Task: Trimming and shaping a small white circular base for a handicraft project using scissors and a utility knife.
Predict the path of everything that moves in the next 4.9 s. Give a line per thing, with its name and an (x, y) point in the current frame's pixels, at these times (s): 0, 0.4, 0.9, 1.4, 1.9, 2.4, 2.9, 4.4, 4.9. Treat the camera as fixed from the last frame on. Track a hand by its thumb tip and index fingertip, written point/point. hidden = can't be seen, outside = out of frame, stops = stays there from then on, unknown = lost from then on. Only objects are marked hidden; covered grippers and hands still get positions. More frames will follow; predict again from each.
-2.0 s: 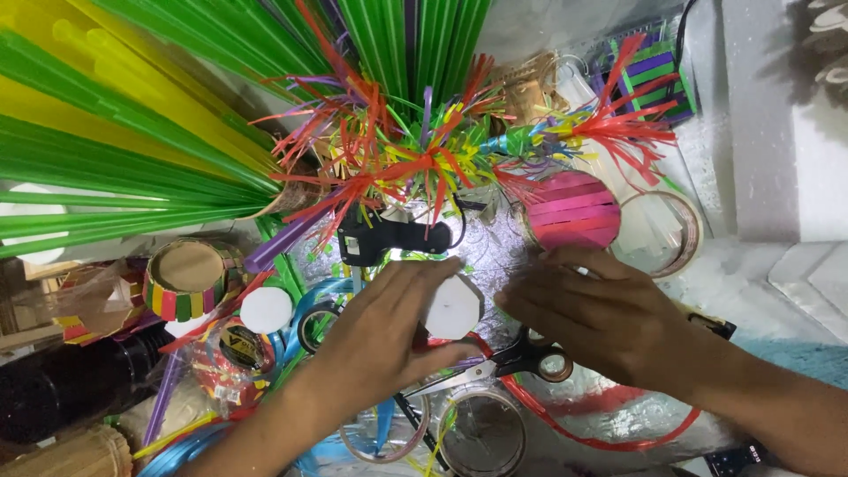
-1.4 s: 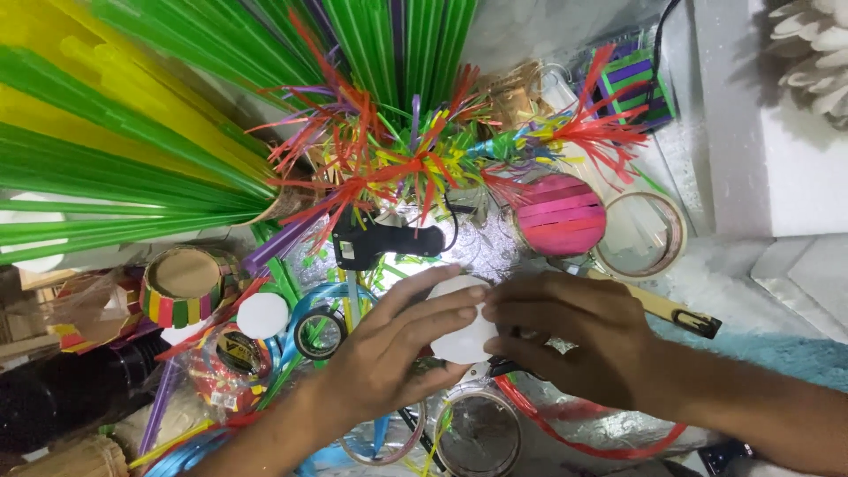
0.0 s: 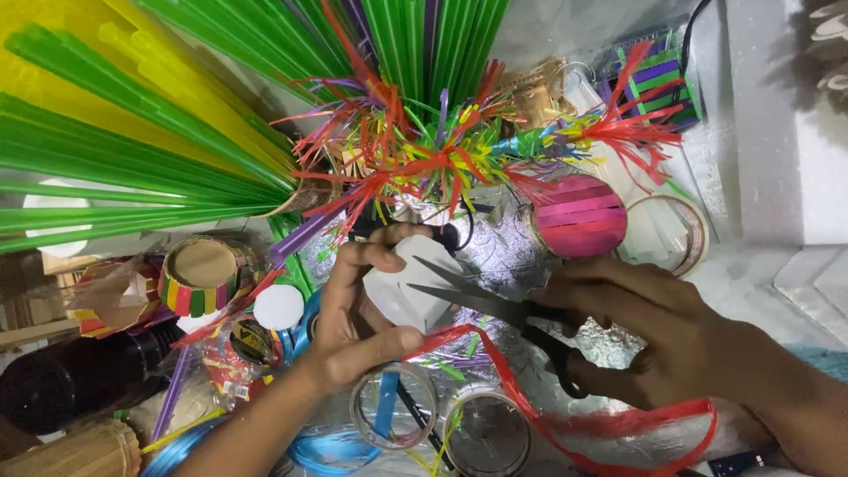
white faceted paper base: (412, 284) (408, 283) (412, 281) (412, 280) (404, 281) (404, 295) (400, 291) (384, 280) (406, 292)
black-handled scissors: (510, 313) (500, 321) (496, 310) (503, 300) (529, 288) (521, 293) (520, 291) (533, 301) (520, 300)
left hand: (415, 336)/(398, 272) (425, 323)/(397, 253) (429, 317)/(397, 257) (434, 315)/(399, 253) (409, 298)/(400, 261) (417, 306)/(391, 270) (394, 288)/(406, 275) (383, 314)/(379, 259) (381, 299)/(409, 259)
right hand: (560, 357)/(545, 296) (546, 362)/(528, 300) (544, 336)/(530, 298) (560, 326)/(535, 291) (564, 334)/(554, 277) (564, 332)/(549, 280) (563, 332)/(549, 277) (577, 374)/(512, 259) (554, 335)/(504, 274)

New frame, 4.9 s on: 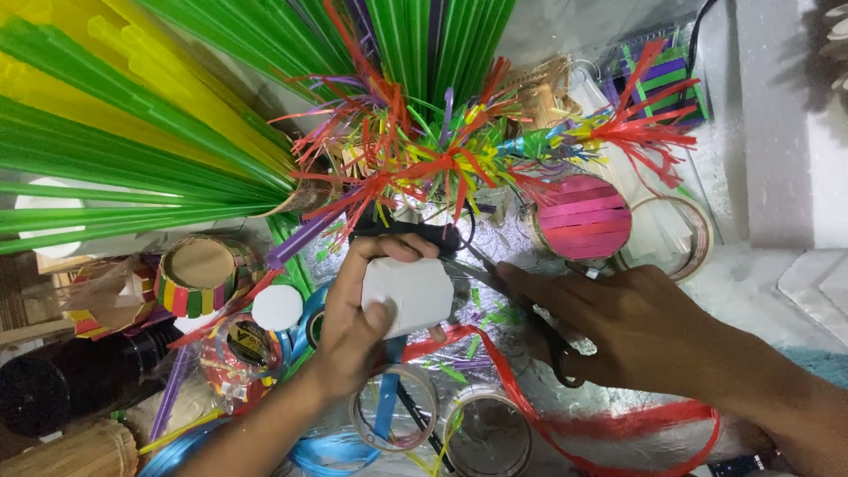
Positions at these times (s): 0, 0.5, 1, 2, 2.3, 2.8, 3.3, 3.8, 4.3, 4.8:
white faceted paper base: (407, 295) (413, 299) (435, 310) (431, 342) (431, 344) (431, 344) (430, 345) (431, 344) (411, 325) (416, 312)
black-handled scissors: (522, 302) (530, 301) (518, 299) (496, 342) (494, 345) (496, 342) (498, 342) (505, 323) (511, 297) (529, 284)
left hand: (382, 302)/(410, 260) (420, 325)/(419, 266) (427, 332)/(450, 259) (389, 321)/(472, 310) (388, 327)/(471, 312) (380, 326)/(472, 314) (374, 326)/(470, 318) (376, 329)/(465, 314) (419, 334)/(438, 293) (445, 354)/(434, 281)
right hand: (555, 337)/(505, 276) (547, 364)/(508, 273) (537, 341)/(537, 286) (535, 379)/(514, 329) (551, 370)/(513, 334) (555, 371)/(514, 330) (538, 349)/(511, 325) (535, 351)/(523, 315) (562, 328)/(527, 316) (565, 328)/(540, 279)

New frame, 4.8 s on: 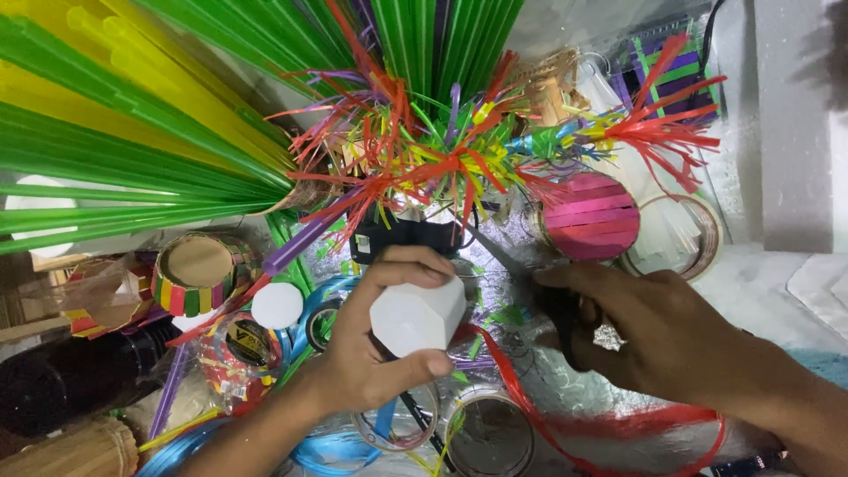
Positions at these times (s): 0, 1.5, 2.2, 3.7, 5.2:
white faceted paper base: (417, 315) (418, 300) (419, 301) (463, 317) (462, 308)
black-handled scissors: (533, 285) (495, 324) (495, 325) (514, 319) (501, 335)
left hand: (448, 359)/(436, 283) (456, 341)/(419, 261) (460, 345)/(425, 260) (488, 358)/(478, 285) (449, 341)/(451, 343)
right hand: (569, 330)/(544, 280) (542, 332)/(519, 318) (544, 340)/(524, 321) (551, 346)/(535, 308) (532, 342)/(522, 344)

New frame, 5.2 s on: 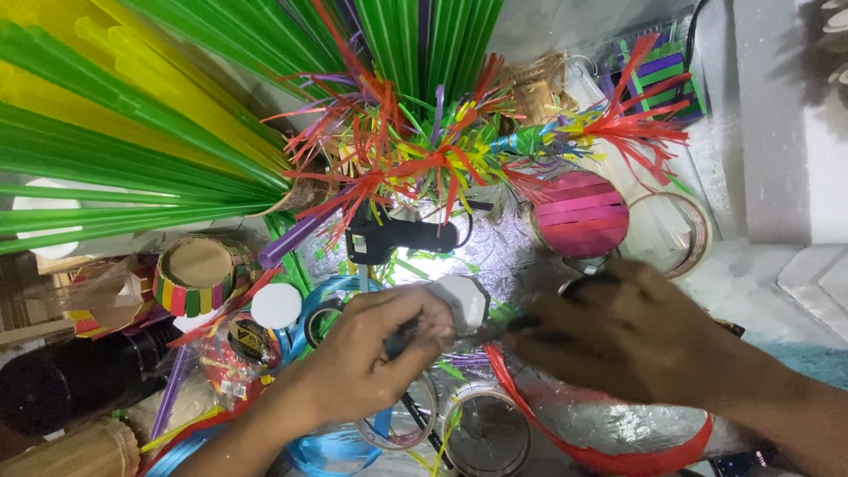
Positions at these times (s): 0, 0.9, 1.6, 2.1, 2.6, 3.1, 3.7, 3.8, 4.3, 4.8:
white faceted paper base: (460, 305) (460, 305) (457, 306) (467, 308) (476, 337) (476, 359) (479, 365) (477, 364) (475, 312) (460, 313)
black-handled scissors: (496, 330) (504, 304) (528, 284) (538, 290) (524, 269) stops
cream and black utility knife: (725, 326) (725, 326) (725, 326) (725, 326) (725, 326) (725, 326) (725, 326) (725, 326) (644, 292) (602, 275)
left hand: (445, 336)/(447, 339) (392, 281)/(422, 273) (470, 335)/(468, 270) (465, 347)/(468, 298) (473, 384)/(471, 321) (449, 356)/(492, 319) (461, 356)/(499, 332) (462, 361)/(497, 330) (470, 348)/(479, 308) (411, 305)/(453, 291)
right hand: (526, 337)/(517, 340) (538, 306)/(512, 303) (560, 312)/(547, 293) (569, 329)/(558, 327) (551, 366)/(510, 323) (514, 395)/(518, 320) (532, 354)/(522, 339) (538, 360)/(525, 347) (569, 301)/(571, 289) (629, 325)/(626, 285)

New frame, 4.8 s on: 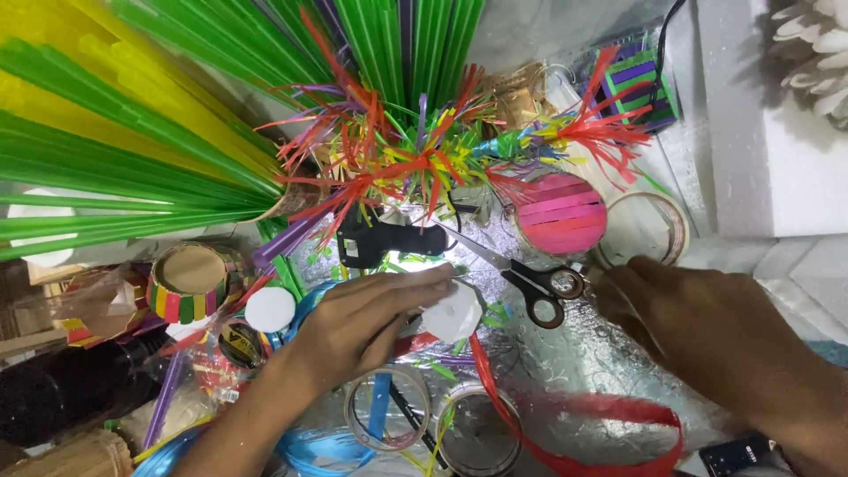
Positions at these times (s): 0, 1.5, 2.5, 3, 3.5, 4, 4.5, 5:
white faceted paper base: (450, 311) (467, 320) (450, 299) stops
cream and black utility knife: (588, 274) (634, 297) (643, 328) (577, 363) (508, 330) (499, 337) (492, 336) (499, 321)
left hand: (404, 305)/(444, 291) (478, 358)/(470, 278) (452, 332)/(455, 256) (484, 363)/(480, 335) (474, 343)/(462, 333) (467, 343)/(463, 333) (453, 343)/(460, 329) (456, 326)/(455, 308)
right hand: (616, 322)/(612, 284) (543, 302)/(529, 289) (562, 304)/(577, 303) (505, 402)/(500, 355) (502, 358)/(512, 315) (536, 334)/(498, 321) (545, 339)/(500, 328) (526, 330)/(503, 305)

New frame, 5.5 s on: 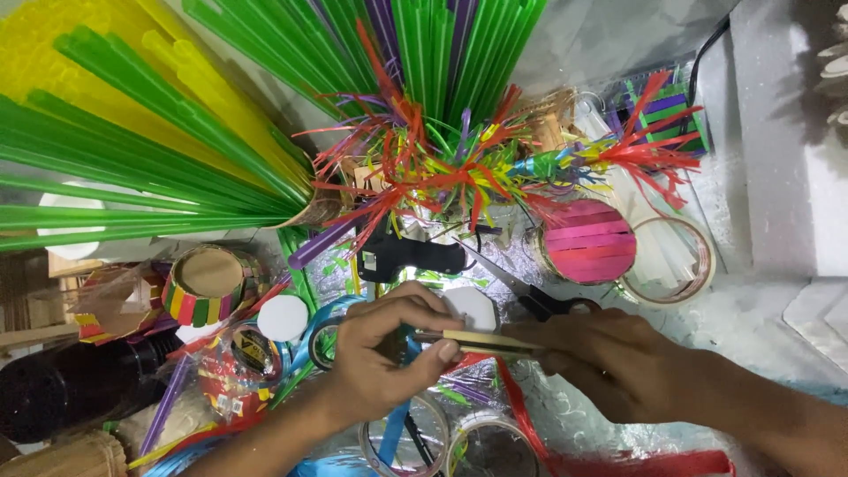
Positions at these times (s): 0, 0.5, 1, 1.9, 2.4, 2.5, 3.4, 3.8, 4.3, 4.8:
cream and black utility knife: (511, 344) (515, 344) (512, 335) (514, 324) (520, 317) (519, 317) (513, 326) (537, 314) (518, 316) (515, 321)
left hand: (458, 344)/(459, 325) (463, 345)/(467, 328) (451, 333)/(445, 312) (427, 312)/(425, 312) (375, 295)/(396, 301) (390, 291)/(397, 281) (423, 308)/(422, 307) (368, 293)/(380, 299) (425, 318)/(428, 296) (431, 305)/(425, 309)
right hand: (549, 361)/(512, 326) (543, 360)/(520, 326) (551, 350)/(522, 318) (559, 347)/(532, 310) (575, 337)/(553, 308) (573, 336)/(545, 310) (557, 340)/(533, 313) (607, 336)/(581, 300) (571, 336)/(546, 305) (559, 340)/(535, 309)

